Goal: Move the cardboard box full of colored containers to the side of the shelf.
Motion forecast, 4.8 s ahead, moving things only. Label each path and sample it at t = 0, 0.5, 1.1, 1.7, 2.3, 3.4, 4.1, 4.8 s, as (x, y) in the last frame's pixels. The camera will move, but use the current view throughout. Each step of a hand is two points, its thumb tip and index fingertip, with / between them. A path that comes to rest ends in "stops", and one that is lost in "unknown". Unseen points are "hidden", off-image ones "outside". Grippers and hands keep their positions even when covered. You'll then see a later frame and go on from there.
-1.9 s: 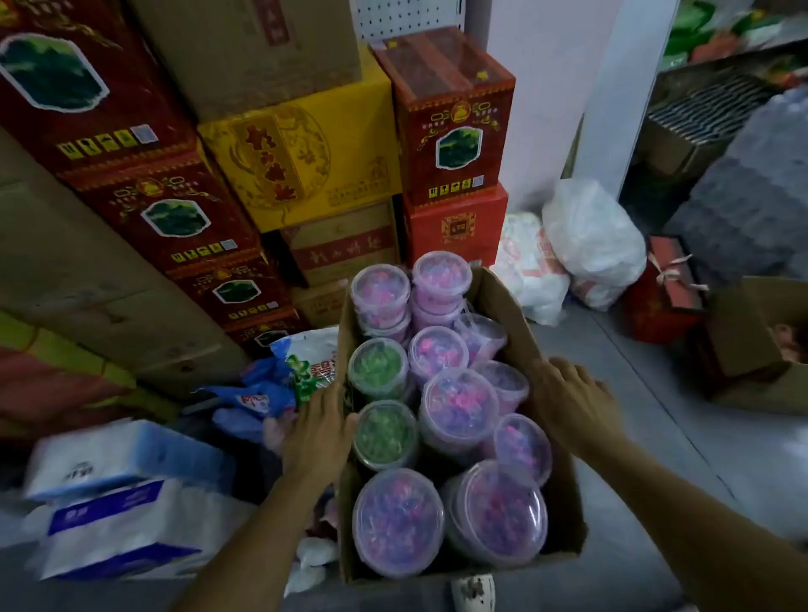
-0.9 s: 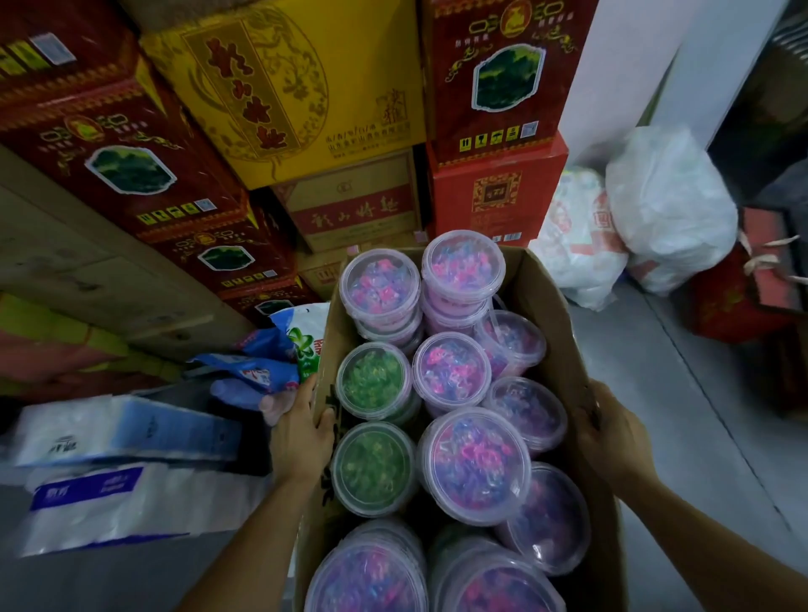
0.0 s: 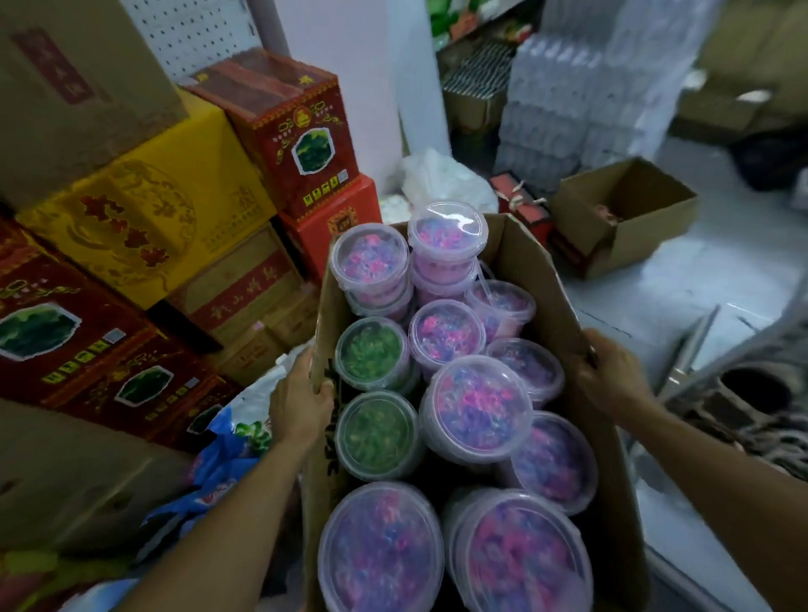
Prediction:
open cardboard box of tubs: (465, 423) (645, 599) outside hidden hidden hidden hidden hidden
left hand: (328, 383)/(315, 349) (496, 465)/(510, 416) outside unknown
right hand: (577, 358)/(574, 352) outside unknown

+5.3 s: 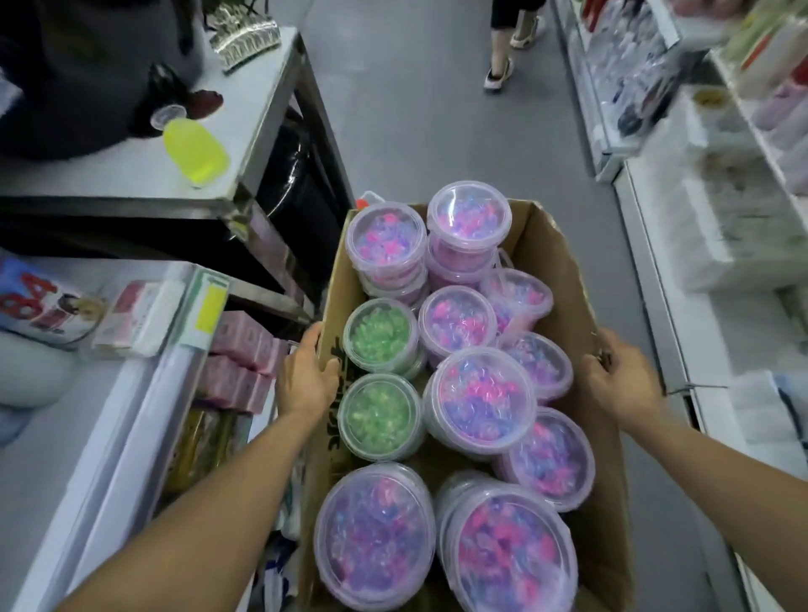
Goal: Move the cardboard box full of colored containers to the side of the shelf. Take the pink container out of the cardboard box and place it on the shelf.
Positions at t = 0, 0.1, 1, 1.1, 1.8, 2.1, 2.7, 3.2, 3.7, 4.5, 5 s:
open cardboard box of tubs: (461, 410) (457, 401) (445, 398) (444, 394) (445, 386) stops
pink tub with pale label: (375, 535) (375, 535) (375, 535) (375, 535) (364, 486) (369, 496) (292, 518) outside hidden hidden hidden
pink tub of laundry pods: (480, 401) (480, 401) (480, 401) (480, 401) (449, 387) (448, 390) (412, 391) outside hidden hidden hidden
left hand: (331, 359)/(321, 323) (331, 351)/(321, 317) (326, 351)/(322, 321) (323, 358)/(320, 319) (339, 452)/(339, 462) (347, 478)/(326, 491) (231, 566)/(242, 533) unknown
right hand: (589, 358)/(583, 341) (573, 350)/(570, 336) (539, 362)/(548, 345) (533, 370)/(549, 347) (467, 370)/(478, 379) (470, 381)/(489, 396) (448, 386)/(448, 390) unknown

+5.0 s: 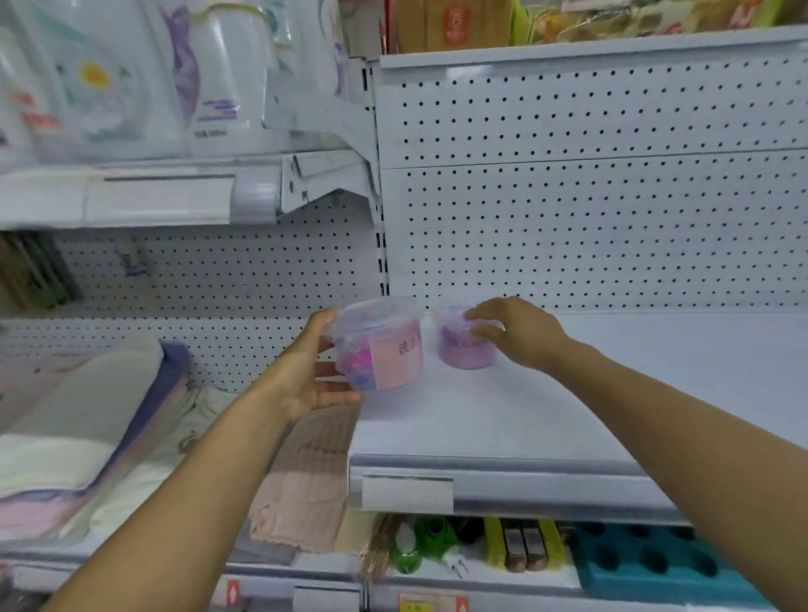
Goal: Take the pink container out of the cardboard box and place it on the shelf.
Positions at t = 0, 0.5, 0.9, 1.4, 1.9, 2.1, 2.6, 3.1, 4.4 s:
pink tub with pale label: (377, 343) (386, 338) (498, 345) (520, 318) (510, 305) (518, 302) stops
pink tub of laundry pods: (467, 334) (451, 305) (451, 305) (451, 309) (443, 303) stops
left hand: (340, 312)/(356, 343) (347, 306)/(368, 340) (439, 294)/(445, 323) (432, 310)/(440, 301) (433, 313)/(432, 283) (490, 315)/(467, 272) outside/(766, 415) outside outside
right hand: (474, 323)/(465, 314) (461, 305)/(454, 261) (540, 331)/(525, 310) (537, 313)/(529, 301) (522, 312)/(517, 289) (553, 329)/(551, 293) outside unknown

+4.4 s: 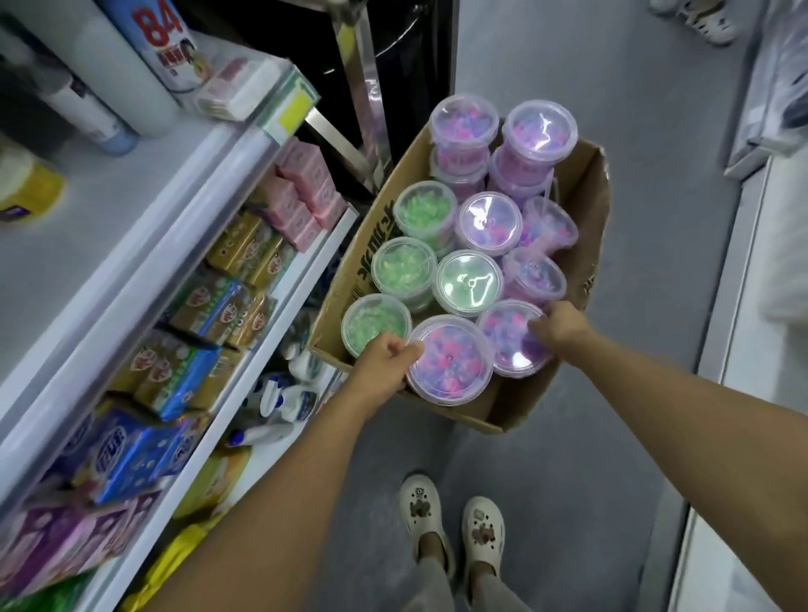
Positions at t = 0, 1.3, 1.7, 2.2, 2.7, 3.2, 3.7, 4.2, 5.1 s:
pink tub of laundry pods: (449, 360) hidden hidden hidden hidden hidden hidden hidden outside

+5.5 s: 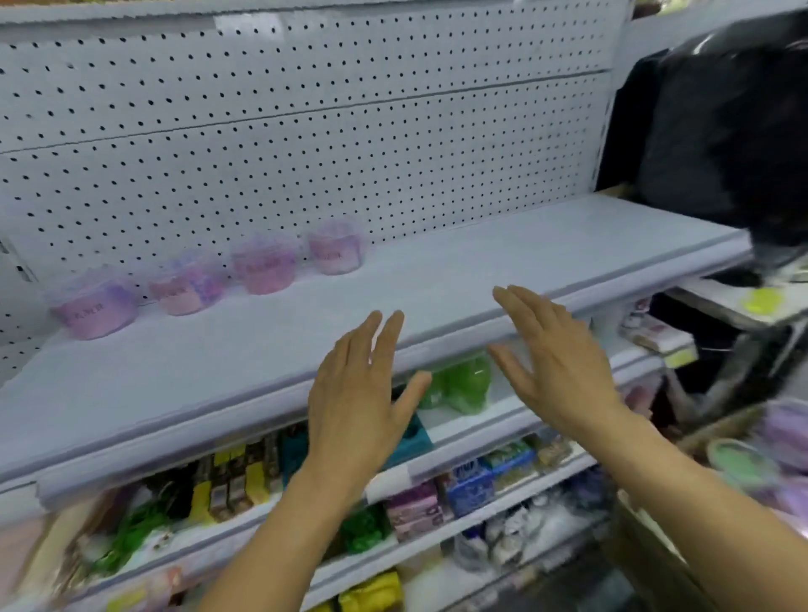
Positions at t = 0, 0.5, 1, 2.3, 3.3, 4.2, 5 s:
small pink tub of laundry pods: hidden outside outside outside (400, 501) (80, 353) outside
left hand: (429, 368)/(396, 310) (713, 491)/(679, 429) outside/(779, 474) (789, 433)/(778, 437) outside/(163, 593) outside outside
right hand: (493, 344)/(500, 294) outside outside outside (452, 471)/(443, 501) (98, 322)/(119, 333) outside

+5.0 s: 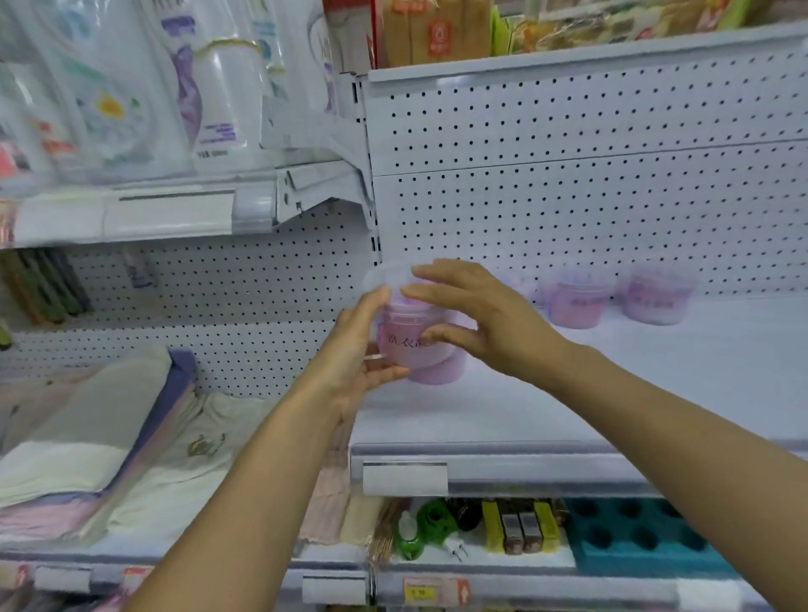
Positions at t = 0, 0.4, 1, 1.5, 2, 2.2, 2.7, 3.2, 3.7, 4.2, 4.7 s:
small pink tub of laundry pods: (412, 315) (525, 342) (514, 333) (551, 323) hidden hidden hidden hidden hidden hidden hidden
small pink tub of laundry pods: (438, 367) (439, 342) (431, 337) (462, 341) hidden hidden hidden hidden hidden hidden hidden
left hand: (388, 288)/(394, 304) (443, 347)/(432, 305) (438, 346)/(431, 318) (624, 402)/(581, 343) outside outside outside outside outside outside outside
right hand: (423, 331)/(406, 288) (540, 345)/(530, 315) (532, 346)/(520, 320) (705, 399)/(706, 359) outside unknown

